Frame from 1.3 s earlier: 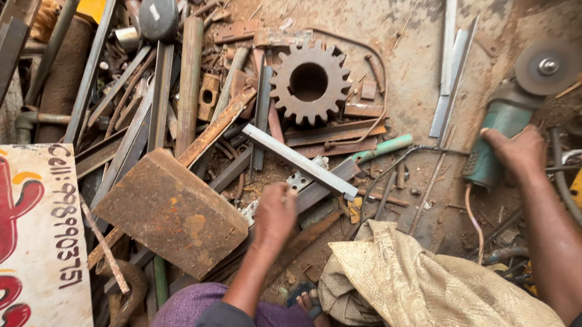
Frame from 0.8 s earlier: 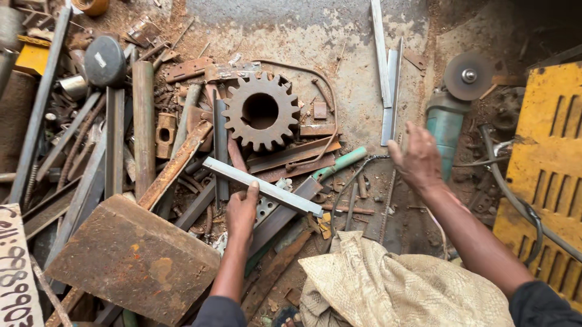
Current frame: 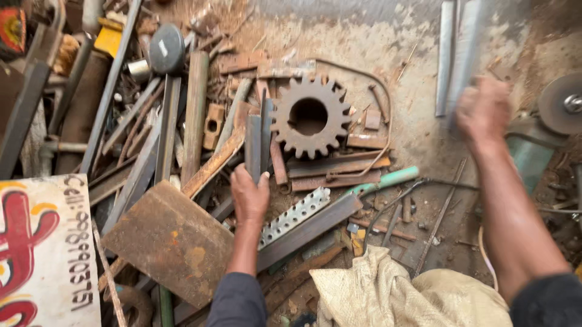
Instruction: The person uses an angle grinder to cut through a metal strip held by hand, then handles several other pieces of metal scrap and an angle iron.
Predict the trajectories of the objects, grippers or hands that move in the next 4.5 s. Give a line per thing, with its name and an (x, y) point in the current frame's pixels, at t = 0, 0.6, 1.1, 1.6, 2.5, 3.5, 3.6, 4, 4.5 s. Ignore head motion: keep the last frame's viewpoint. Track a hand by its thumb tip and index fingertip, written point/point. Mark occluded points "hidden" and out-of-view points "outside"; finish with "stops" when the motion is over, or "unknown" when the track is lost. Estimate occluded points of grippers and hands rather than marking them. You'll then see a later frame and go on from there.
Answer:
silver angle iron piece: (254, 159) (258, 194) (229, 209) (238, 238) (152, 269) (140, 257) (133, 253) (115, 274) (116, 314)
dark grey angle iron piece: (266, 136) (264, 162) (222, 188) hidden hidden hidden hidden hidden hidden
bunch of silver metal strips: (461, 62) (423, 122) (386, 184) (203, 259) (169, 299) (164, 275) (157, 268) (145, 283) (144, 320)
beige woven sack: (405, 295) (405, 295) (405, 295) outside outside outside outside outside outside
left hand: (267, 177)/(249, 170) (263, 189)/(256, 186) (253, 240)/(245, 206) (239, 242)/(264, 233) (166, 262)/(181, 250) (152, 249)/(165, 239) (150, 246)/(165, 235) (135, 263)/(151, 250) (137, 300)/(151, 282)
right hand: (472, 97)/(476, 85) (409, 152)/(419, 144) (387, 214)/(378, 182) outside/(262, 258) outside outside outside outside outside

